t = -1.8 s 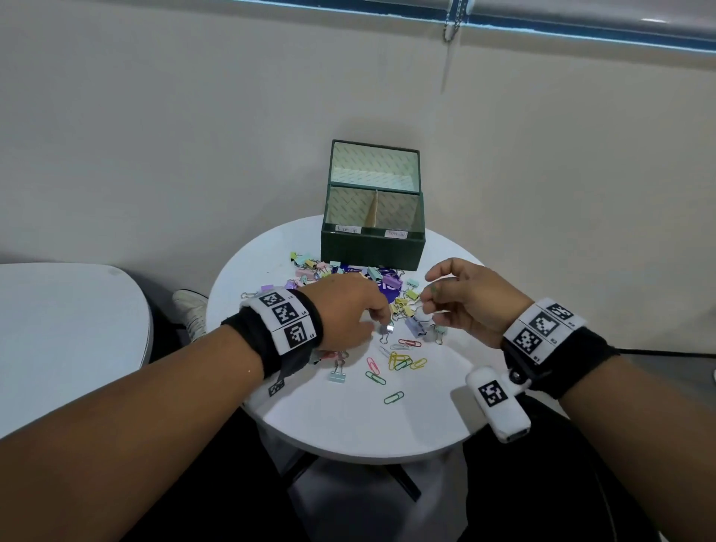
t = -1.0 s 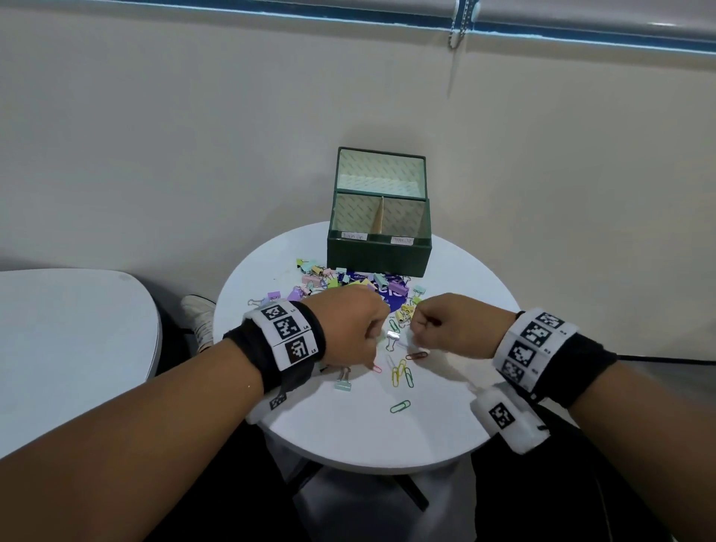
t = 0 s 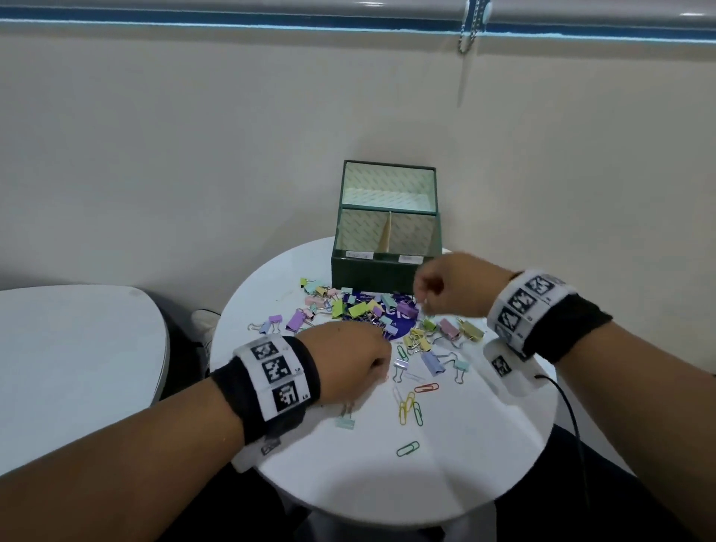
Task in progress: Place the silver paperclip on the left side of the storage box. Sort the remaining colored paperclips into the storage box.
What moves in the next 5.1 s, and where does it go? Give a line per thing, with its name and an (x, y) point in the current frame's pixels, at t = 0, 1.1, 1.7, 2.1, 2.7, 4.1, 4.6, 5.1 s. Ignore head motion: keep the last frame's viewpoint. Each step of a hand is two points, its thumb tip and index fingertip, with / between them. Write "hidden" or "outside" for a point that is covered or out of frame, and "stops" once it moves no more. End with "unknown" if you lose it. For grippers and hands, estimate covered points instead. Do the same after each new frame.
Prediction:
red paperclip: (426, 388) (426, 388) (426, 388) (426, 388) hidden (409, 386) (410, 395) hidden
left hand: (382, 363)/(377, 376) (389, 405)/(412, 400) (370, 390)/(361, 395) (372, 324)/(382, 307) (409, 413)/(380, 400) (408, 394)/(406, 378) (403, 389)/(402, 383) (407, 278)/(399, 284)
right hand: (426, 302)/(420, 305) (418, 333)/(400, 336) (406, 381)/(411, 365) (400, 360)/(411, 360) (412, 367)/(416, 370) (412, 325)/(422, 325) (412, 326)/(420, 328) (426, 299)/(430, 308)

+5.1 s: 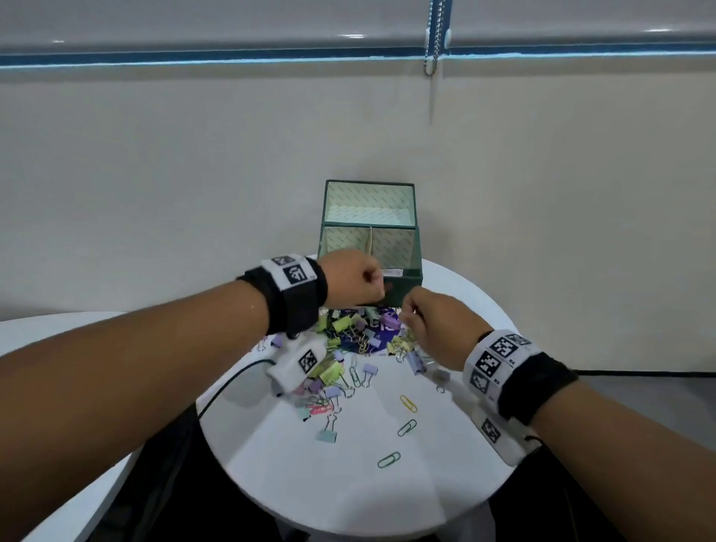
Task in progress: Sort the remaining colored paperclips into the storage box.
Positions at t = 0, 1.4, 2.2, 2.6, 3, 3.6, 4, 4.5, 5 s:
left hand: (384, 291)/(377, 297) (300, 333)/(303, 337) (289, 352)/(282, 359) (284, 369)/(298, 367) (284, 360)/(281, 371) (287, 369)/(317, 345) (291, 370)/(321, 336) (276, 360)/(281, 370) (290, 391)/(293, 389)
right hand: (404, 310)/(409, 320) (408, 393)/(405, 401) (391, 360)/(378, 352) (355, 360)/(346, 356) (359, 357)/(362, 362) (407, 287)/(401, 273) (394, 225)/(381, 225) (386, 455)/(389, 446) (383, 383)/(384, 388)

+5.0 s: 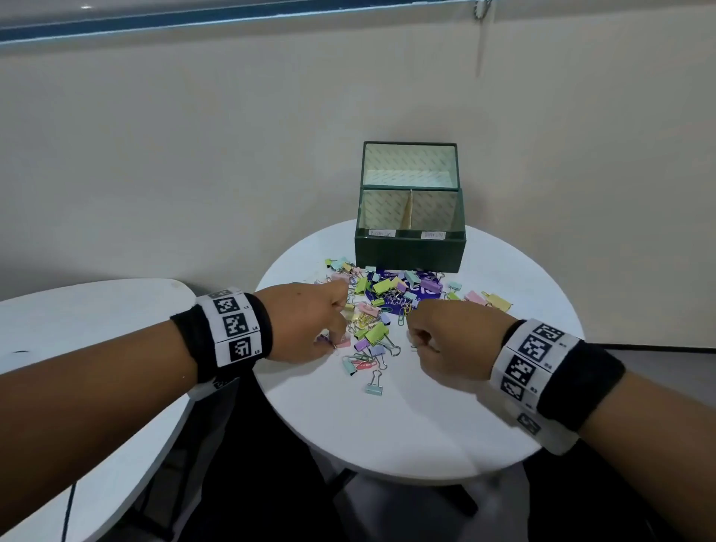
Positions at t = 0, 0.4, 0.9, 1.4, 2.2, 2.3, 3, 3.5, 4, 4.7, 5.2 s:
left hand: (336, 347)/(339, 345) (338, 317)/(335, 315) (312, 276)/(304, 277) (351, 294)/(371, 291) (336, 354)/(331, 344) (338, 353)/(342, 338) (415, 227)/(408, 235) (396, 201)/(414, 189) (342, 289)/(346, 290) (364, 324)/(378, 301) (349, 284)/(360, 280)
right hand: (429, 341)/(429, 346) (426, 327)/(430, 328) (428, 327)/(431, 330) (423, 319)/(412, 324) (418, 332)/(434, 333) (411, 342)/(428, 343) (412, 339)/(409, 344) (430, 294)/(429, 304) (415, 238)/(405, 241) (409, 316)/(386, 311) (406, 320)/(397, 322)

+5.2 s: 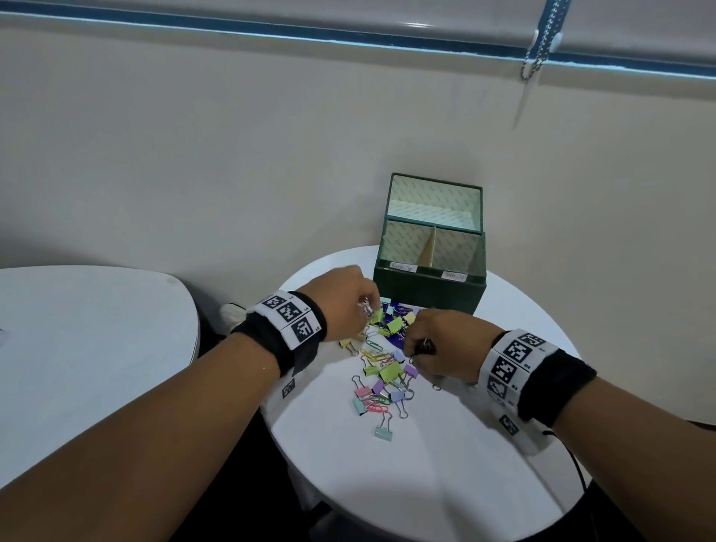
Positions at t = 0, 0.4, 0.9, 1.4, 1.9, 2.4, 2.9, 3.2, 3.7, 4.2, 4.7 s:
large lime green binder clip: (390, 372) (390, 372) (390, 372) (390, 372) (390, 372) (390, 372) (390, 372) (390, 372) (390, 372) (395, 383) (411, 366)
left hand: (368, 315)/(379, 312) (379, 346)/(380, 346) (371, 322)/(383, 320) (384, 310)/(392, 313) (436, 247)/(442, 253) (454, 260)/(460, 260) (380, 352)/(386, 344) (373, 348)/(366, 351) (388, 364)/(386, 349) (383, 358)/(380, 352) (381, 324)/(377, 340)
right hand: (421, 361)/(411, 361) (432, 330)/(418, 333) (424, 351)/(421, 354) (460, 258)/(457, 259) (450, 339)/(440, 343) (446, 342)/(426, 343) (446, 352)/(442, 361) (440, 342)/(420, 345) (425, 332)/(427, 342) (395, 370)/(419, 361) (414, 372)/(433, 370)

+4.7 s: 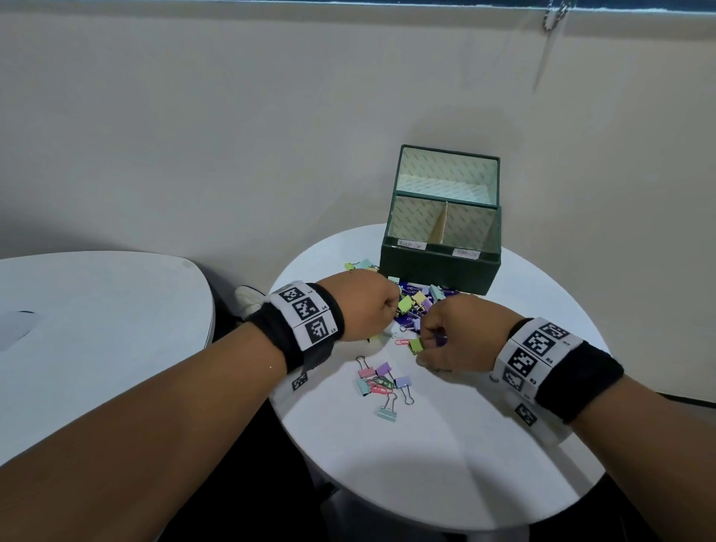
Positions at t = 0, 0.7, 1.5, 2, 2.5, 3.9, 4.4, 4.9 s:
large lime green binder clip: (416, 346) (431, 371) stops
left hand: (386, 304)/(382, 320) (397, 376)/(394, 372) (445, 207)/(445, 220) (412, 230)/(417, 230) (342, 281)/(364, 276) (380, 324)/(358, 315) (375, 319)/(371, 309) (382, 302)/(367, 307)
right hand: (421, 353)/(441, 351) (434, 313)/(423, 313) (411, 331)/(418, 335) (477, 220)/(477, 225) (403, 262)/(384, 266) (387, 291)/(390, 301) (387, 296)/(385, 299) (396, 289)/(391, 301)

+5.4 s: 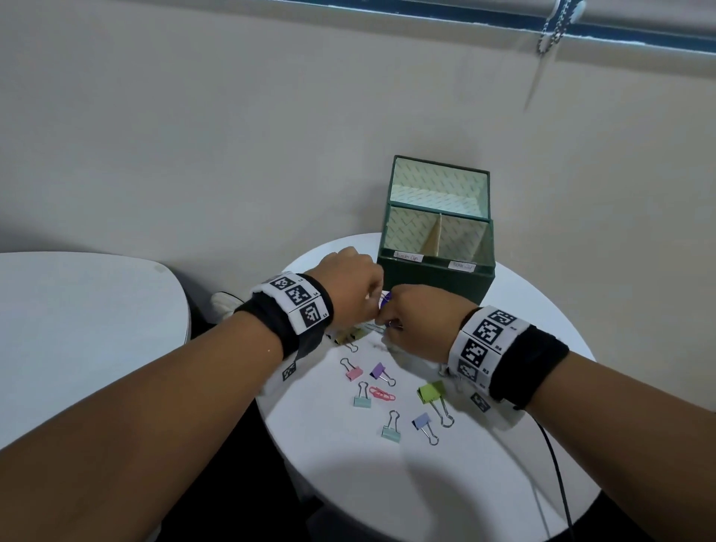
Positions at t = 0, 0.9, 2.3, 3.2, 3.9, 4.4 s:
small lime green binder clip: hidden hidden (424, 328) (424, 328) (426, 259) (428, 212)
left hand: (377, 295)/(371, 299) (390, 392)/(394, 399) (468, 232)/(472, 226) (419, 333)/(414, 320) (433, 328)/(436, 327) (429, 208)/(422, 195)
right hand: (383, 331)/(372, 332) (405, 346)/(401, 349) (476, 310)/(464, 308) (455, 330)/(448, 316) (459, 309)/(461, 305) (438, 225)/(442, 216)

